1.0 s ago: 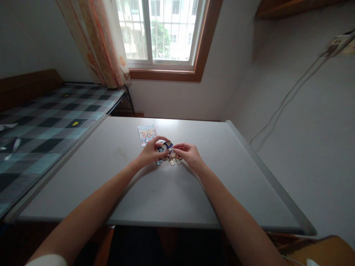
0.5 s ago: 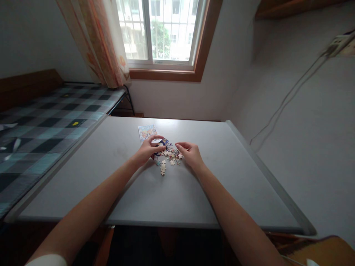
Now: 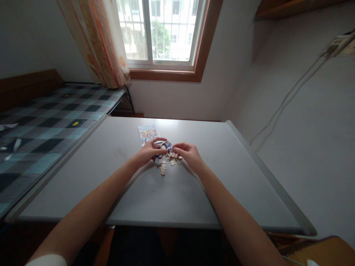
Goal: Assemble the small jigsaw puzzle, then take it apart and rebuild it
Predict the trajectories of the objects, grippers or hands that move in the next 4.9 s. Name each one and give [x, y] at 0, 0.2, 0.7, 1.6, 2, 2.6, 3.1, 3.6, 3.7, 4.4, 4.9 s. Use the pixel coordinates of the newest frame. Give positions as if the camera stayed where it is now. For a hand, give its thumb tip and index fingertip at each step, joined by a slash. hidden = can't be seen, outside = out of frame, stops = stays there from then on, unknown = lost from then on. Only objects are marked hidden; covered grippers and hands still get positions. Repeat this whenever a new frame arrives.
left hand: [169, 150]/[167, 141] [171, 152]/[168, 139] [170, 152]/[168, 143] [171, 153]/[170, 145] [171, 153]/[169, 143] [169, 151]/[168, 147] [168, 148]/[166, 143] [170, 150]/[169, 148] [170, 150]/[169, 151] stops

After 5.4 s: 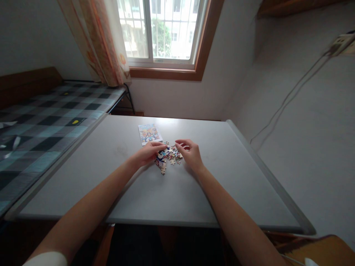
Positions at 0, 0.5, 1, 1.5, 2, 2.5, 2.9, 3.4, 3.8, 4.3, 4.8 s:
left hand: [169, 148]/[168, 150] [169, 148]/[168, 150] [170, 148]/[169, 150] [168, 147]/[168, 146] [170, 146]/[166, 150] [168, 147]/[170, 148] [169, 146]/[167, 143] [167, 146]/[167, 144] [166, 144]/[166, 142] [170, 147]/[168, 148] [163, 145]/[164, 144]
right hand: [175, 144]/[174, 143] [174, 146]/[174, 146] [174, 146]/[175, 146] [174, 147]/[174, 145] [174, 148]/[171, 147] [173, 147]/[172, 146] [171, 148]/[171, 147] [170, 149]/[171, 150] [173, 147]/[173, 147] [171, 148]/[168, 147] [168, 163]/[171, 157]

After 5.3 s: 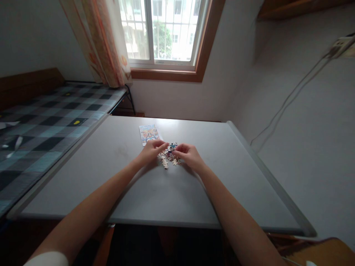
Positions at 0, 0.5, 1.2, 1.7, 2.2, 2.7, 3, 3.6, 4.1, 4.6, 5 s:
left hand: [169, 146]/[169, 149] [171, 149]/[170, 153] [172, 150]/[171, 153] [172, 149]/[171, 151] [173, 153]/[172, 146] [173, 151]/[171, 149] [173, 149]/[172, 150] [175, 154]/[173, 155] [173, 155]/[173, 151] [170, 148]/[168, 146] [170, 148]/[167, 147]
right hand: [171, 152]/[175, 153] [173, 150]/[175, 149] [174, 149]/[175, 150] [173, 148]/[174, 147] [175, 147]/[174, 148] [175, 147]/[175, 148] [176, 145]/[174, 145] [175, 147]/[175, 148] [173, 149]/[172, 149] [176, 146]/[175, 143] [173, 149]/[173, 152]

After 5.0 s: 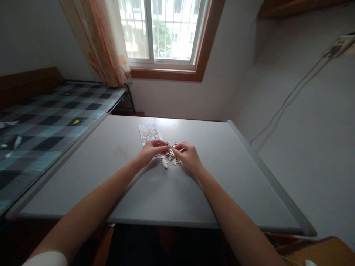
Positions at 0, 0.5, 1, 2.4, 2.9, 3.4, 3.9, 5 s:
left hand: [170, 147]/[167, 146] [170, 147]/[167, 147] [167, 142]/[168, 145] [171, 150]/[171, 150] [155, 143]/[161, 138] [162, 155]/[165, 148] [168, 157]/[171, 146] [162, 141]/[166, 139]
right hand: [173, 149]/[173, 152] [169, 153]/[171, 153] [169, 154]/[168, 156] [174, 147]/[173, 148] [182, 144]/[180, 141] [177, 154]/[175, 149] [182, 150]/[176, 147] [172, 163]/[172, 146]

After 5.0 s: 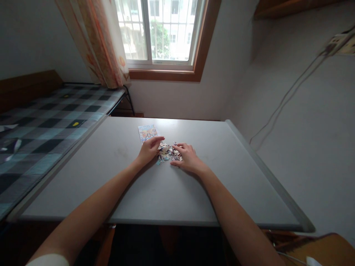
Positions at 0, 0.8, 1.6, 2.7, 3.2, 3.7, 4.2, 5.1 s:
small jigsaw puzzle pieces: [169, 153] [174, 153] [176, 155] [172, 151] [172, 151] [171, 151] [171, 151] [174, 153]
left hand: [162, 142]/[165, 139] [170, 159]/[174, 146] [176, 168]/[178, 157] [174, 162]/[174, 145] [168, 152]/[172, 144] [167, 151]/[168, 146] [167, 152]/[170, 151] [169, 151]/[170, 142]
right hand: [172, 163]/[172, 146] [179, 150]/[178, 145] [180, 155]/[180, 153] [175, 152]/[174, 142] [174, 155]/[171, 150] [173, 156]/[171, 148] [170, 158]/[169, 148] [184, 142]/[181, 141]

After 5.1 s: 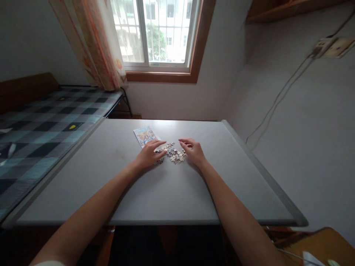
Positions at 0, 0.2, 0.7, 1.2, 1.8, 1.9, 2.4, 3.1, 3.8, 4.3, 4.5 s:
small jigsaw puzzle pieces: [172, 154] [172, 154] [172, 157] [174, 158] [178, 156] [180, 154] [184, 149] [174, 150] [165, 147] [158, 149] [162, 150]
left hand: [167, 152]/[168, 143] [166, 165]/[169, 144] [174, 167]/[173, 145] [176, 171]/[174, 146] [183, 168]/[182, 145] [185, 165]/[184, 145] [188, 158]/[190, 148] [161, 131]/[165, 126] [153, 145]/[154, 138] [149, 139]/[150, 134] [156, 144]/[156, 136]
right hand: [181, 143]/[178, 142] [189, 144]/[186, 143] [180, 152]/[176, 151] [185, 151]/[180, 150] [185, 148]/[180, 148] [186, 146]/[182, 147] [189, 143]/[185, 142] [174, 160]/[177, 140] [164, 145]/[164, 139] [158, 151]/[157, 141] [167, 144]/[168, 137]

